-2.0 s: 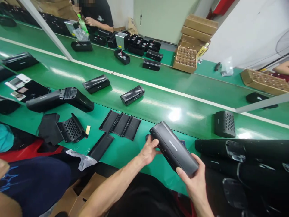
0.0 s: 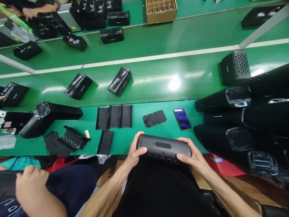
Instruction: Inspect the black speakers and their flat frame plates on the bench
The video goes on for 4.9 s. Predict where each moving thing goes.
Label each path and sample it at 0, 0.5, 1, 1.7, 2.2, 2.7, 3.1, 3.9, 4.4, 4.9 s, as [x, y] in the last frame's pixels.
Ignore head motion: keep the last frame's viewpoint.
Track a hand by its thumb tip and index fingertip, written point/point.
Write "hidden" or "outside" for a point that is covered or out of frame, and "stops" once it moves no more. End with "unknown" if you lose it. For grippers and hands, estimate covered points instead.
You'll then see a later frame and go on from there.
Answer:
black speaker with perforated grille: [164, 149] [162, 146] [163, 143] [164, 104] [179, 75] [189, 73] stops
black curved frame plate: [126, 116] [126, 116] [126, 116] [126, 116] [126, 116] [127, 119] [137, 146] [166, 143] [162, 140] [159, 139]
right hand: [178, 154]/[178, 141] [177, 143]/[174, 137] [178, 142]/[175, 139] [176, 107]/[173, 109] [178, 84]/[177, 88] [130, 121]/[133, 123] [145, 138]/[147, 139] [179, 135]/[172, 135] [173, 132]/[169, 134] [170, 132]/[169, 135]

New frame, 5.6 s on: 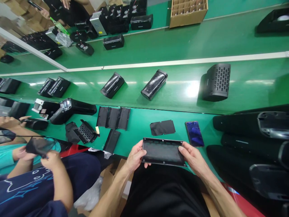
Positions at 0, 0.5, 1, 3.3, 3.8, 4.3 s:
black speaker body: [154, 84] [154, 84] [154, 84] [154, 84] [150, 83] [147, 82]
black curved frame plate: [163, 152] [162, 152] [161, 152] hidden [133, 127] [133, 127]
left hand: [148, 151]/[151, 142] [148, 151]/[151, 142] [140, 145]/[150, 140] unknown
right hand: [178, 146]/[175, 147] [178, 146]/[176, 147] [182, 144]/[174, 140] [171, 93]/[174, 97] unknown

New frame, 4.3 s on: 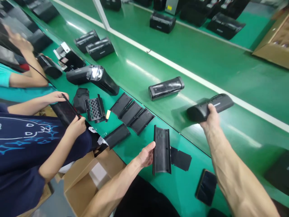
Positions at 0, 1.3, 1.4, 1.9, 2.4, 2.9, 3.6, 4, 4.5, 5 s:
black speaker body: [210, 108] [172, 196] [174, 198] outside outside outside outside [171, 216] [168, 193] [171, 190]
black curved frame plate: [162, 151] [154, 192] [154, 195] hidden hidden hidden hidden hidden [170, 216] [184, 209]
left hand: [154, 143]/[169, 148] [164, 186]/[175, 169] [166, 187]/[174, 168] [153, 204]/[164, 157] [150, 196]/[158, 165] outside/[182, 180] outside/[160, 175] [152, 203]/[159, 170] [160, 182]/[160, 161] [166, 170]/[165, 150]
right hand: [210, 107]/[209, 106] [170, 196]/[198, 174] [170, 205]/[198, 180] outside outside outside/[204, 199] outside outside outside/[188, 198] unknown

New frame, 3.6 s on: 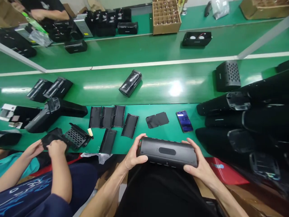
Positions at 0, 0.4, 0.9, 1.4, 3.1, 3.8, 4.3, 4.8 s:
black speaker body: [167, 153] [165, 151] [164, 146] [163, 142] [184, 82] stops
black curved frame plate: hidden hidden [163, 151] [161, 136] hidden [179, 126] stops
black curved frame plate: [130, 126] [130, 126] [130, 126] [130, 126] [150, 148] [163, 167] [164, 165] [165, 162]
left hand: [147, 160]/[145, 135] [146, 151]/[144, 134] [149, 140]/[147, 131] [147, 130]/[145, 122] [134, 138]/[140, 138] [149, 163]/[151, 158] [153, 170]/[153, 159] [154, 167]/[153, 155]
right hand: [183, 164]/[186, 140] [181, 157]/[182, 143] [178, 143]/[177, 137] unknown

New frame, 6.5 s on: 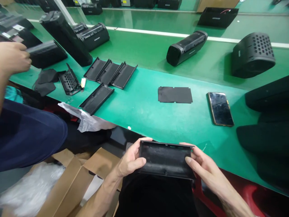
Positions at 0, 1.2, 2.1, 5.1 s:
black curved frame plate: [166, 160] [163, 153] [162, 152] [134, 145]
left hand: [148, 161]/[151, 140] [142, 147]/[150, 136] [143, 148]/[150, 138] [116, 141]/[142, 129]
right hand: [185, 154]/[179, 144] [183, 146]/[177, 144] [181, 144]/[176, 144] unknown

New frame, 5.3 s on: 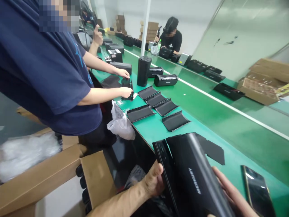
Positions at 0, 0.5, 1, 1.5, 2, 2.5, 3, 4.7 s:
black speaker body: [195, 178] [190, 169] [190, 174] [189, 169] [185, 184] [186, 181] [192, 158] [196, 188]
black curved frame plate: [166, 175] [171, 172] [173, 177] [174, 164] hidden hidden hidden [208, 192]
left hand: [161, 166]/[178, 158] [174, 169]/[186, 154] [175, 165]/[185, 156] [178, 158]/[177, 143] [169, 169]/[171, 137] [171, 162]/[168, 139] [180, 157]/[188, 151] [185, 162]/[179, 145]

